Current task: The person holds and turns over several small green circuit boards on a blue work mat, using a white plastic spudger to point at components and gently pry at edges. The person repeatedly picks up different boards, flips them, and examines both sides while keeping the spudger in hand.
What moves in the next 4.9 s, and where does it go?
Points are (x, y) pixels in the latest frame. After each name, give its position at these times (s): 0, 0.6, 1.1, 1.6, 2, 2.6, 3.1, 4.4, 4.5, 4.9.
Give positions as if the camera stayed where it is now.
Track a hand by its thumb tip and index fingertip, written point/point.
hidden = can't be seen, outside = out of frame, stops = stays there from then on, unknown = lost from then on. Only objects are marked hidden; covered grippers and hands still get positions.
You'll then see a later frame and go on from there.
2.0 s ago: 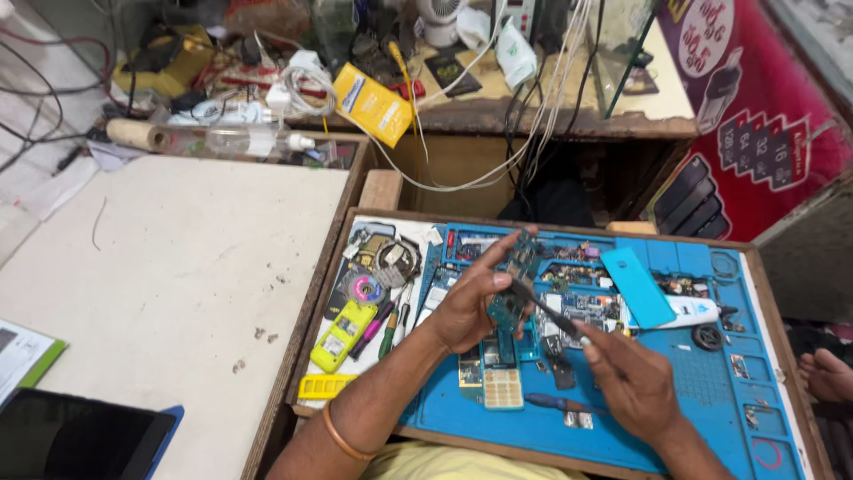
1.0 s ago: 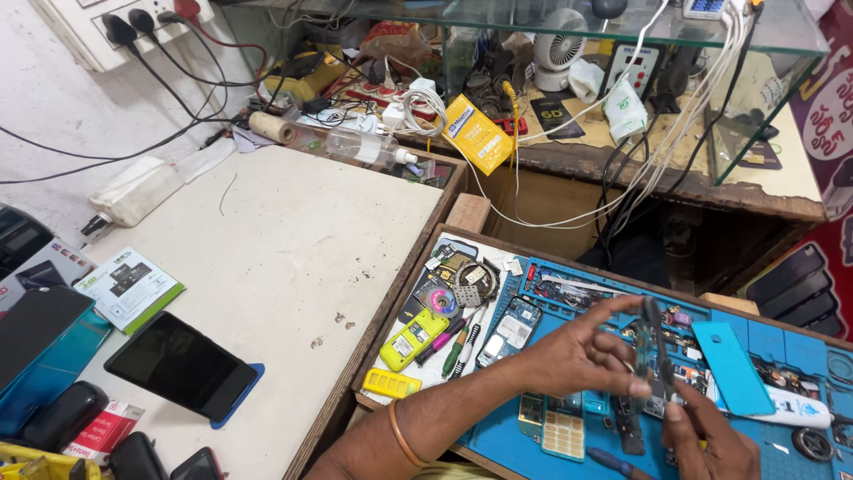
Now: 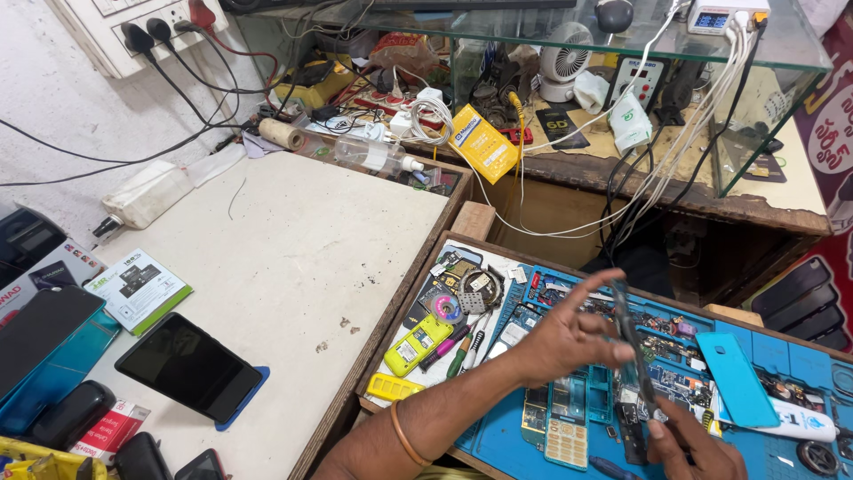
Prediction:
small green phone circuit board: (626, 331) (603, 308) (632, 365) (648, 374) (667, 364) (676, 371) (662, 369) (652, 388) stops
white and dark gray toothbrush: (648, 389) (637, 381) (666, 380) (671, 384) (688, 376) (707, 369) (739, 368) (689, 372) stops
left hand: (620, 356)/(616, 276) (609, 322)/(586, 256) (636, 403)/(644, 355) (643, 404)/(638, 322) (633, 364)/(631, 312) (630, 355)/(622, 353) (624, 345)/(610, 350) (637, 403)/(645, 357) (639, 406)/(644, 360) (643, 409)/(644, 363)
right hand: (654, 422)/(661, 402) (653, 422)/(656, 401) (680, 426)/(667, 400) (644, 433)/(665, 400) (685, 417)/(692, 408) (703, 409)/(709, 423) (687, 420)/(728, 380) (660, 432)/(680, 391) stops

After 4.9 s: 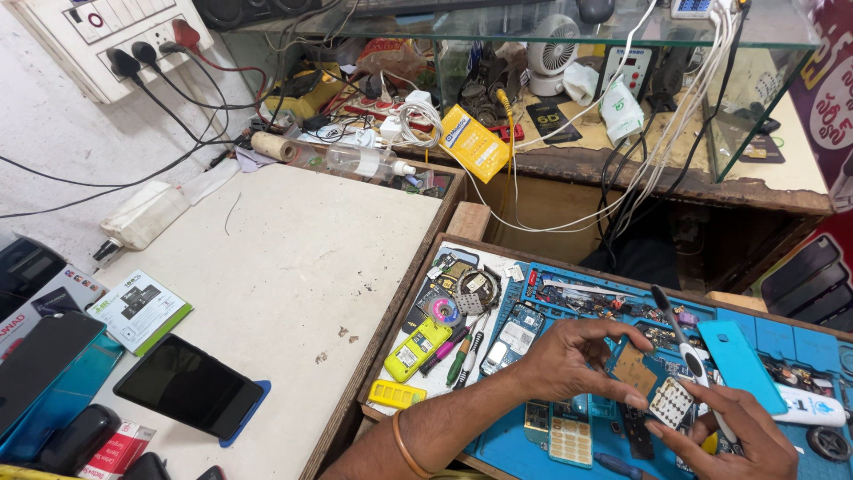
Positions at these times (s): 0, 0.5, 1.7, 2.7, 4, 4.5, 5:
small green phone circuit board: (650, 383) (650, 384) (659, 402) (620, 337) (607, 321) stops
left hand: (639, 403)/(639, 357) (631, 403)/(643, 358) (621, 404)/(645, 380) (614, 362)/(627, 292) (616, 352)/(602, 276) stops

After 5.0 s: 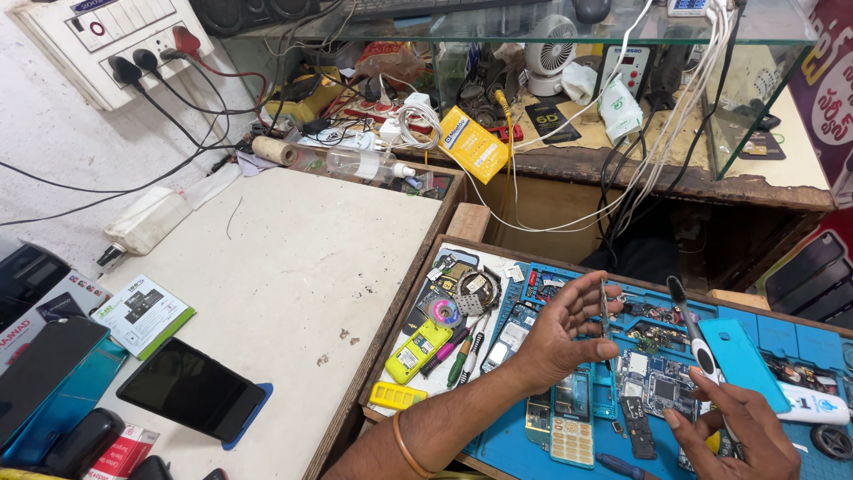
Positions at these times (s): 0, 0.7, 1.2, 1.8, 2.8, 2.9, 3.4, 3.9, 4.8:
small green phone circuit board: (605, 320) (602, 318) (570, 296) (573, 298) (585, 301) (586, 304) (607, 332) (609, 335) (606, 319)
white and dark gray toothbrush: (704, 357) (704, 358) (702, 360) (694, 367) (645, 380) (645, 379) (654, 379) (656, 375) (631, 393)
left hand: (613, 349)/(600, 276) (597, 338)/(600, 274) (515, 275)/(601, 273) (519, 281)/(604, 271) (542, 298)/(602, 271) (542, 298)/(605, 273) (563, 319)/(634, 299) (561, 301)/(646, 314) (571, 327)/(620, 281)
right hand: (673, 414)/(696, 379) (676, 416)/(695, 382) (715, 404)/(699, 383) (703, 409)/(711, 374) (649, 423)/(653, 386) (651, 423)/(656, 387) (651, 438)/(657, 387) (656, 423)/(667, 384) (643, 440)/(650, 405)

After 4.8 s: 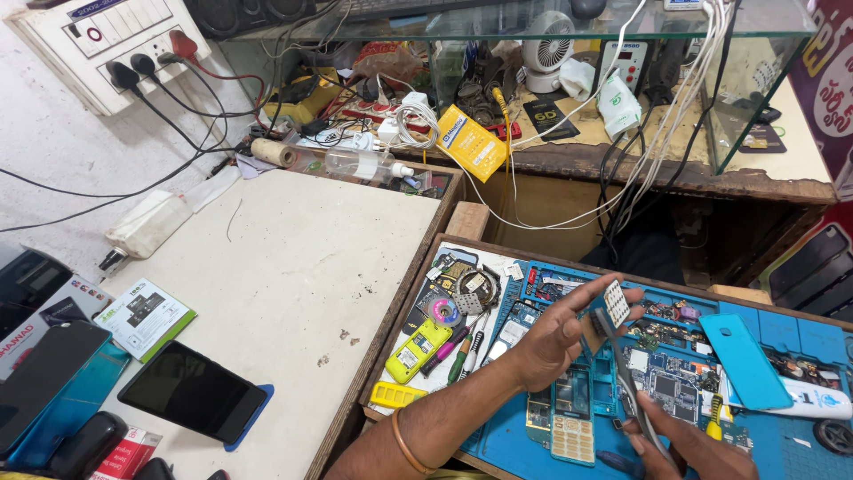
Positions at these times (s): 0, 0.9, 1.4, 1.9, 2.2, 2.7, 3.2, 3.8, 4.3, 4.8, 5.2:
small green phone circuit board: (604, 316) (595, 319) (583, 303) (641, 389) (694, 386) (671, 385) (579, 272) (591, 284) (643, 378) (661, 402) (665, 391)
white and dark gray toothbrush: (632, 389) (645, 387) (614, 396) (682, 367) (730, 351) (698, 353) (692, 360) (704, 368) (711, 356) (685, 359) (704, 359)
left hand: (568, 325)/(618, 277) (540, 303)/(628, 289) (572, 327)/(584, 257) (647, 420)/(644, 354) (638, 369)/(655, 367) (641, 370)/(662, 378) (561, 275)/(600, 264) (576, 290)/(608, 275) (618, 371)/(653, 371) (631, 394)/(658, 393) (635, 385)/(657, 381)
right hand: (644, 437)/(650, 402) (648, 432)/(649, 390) (632, 467)/(624, 414) (644, 440)/(653, 391) (725, 409)/(728, 403) (729, 401)/(714, 398) (717, 411)/(718, 373) (706, 405)/(709, 369) (695, 406)/(701, 377) (686, 414)/(687, 399) (691, 405)/(695, 402)

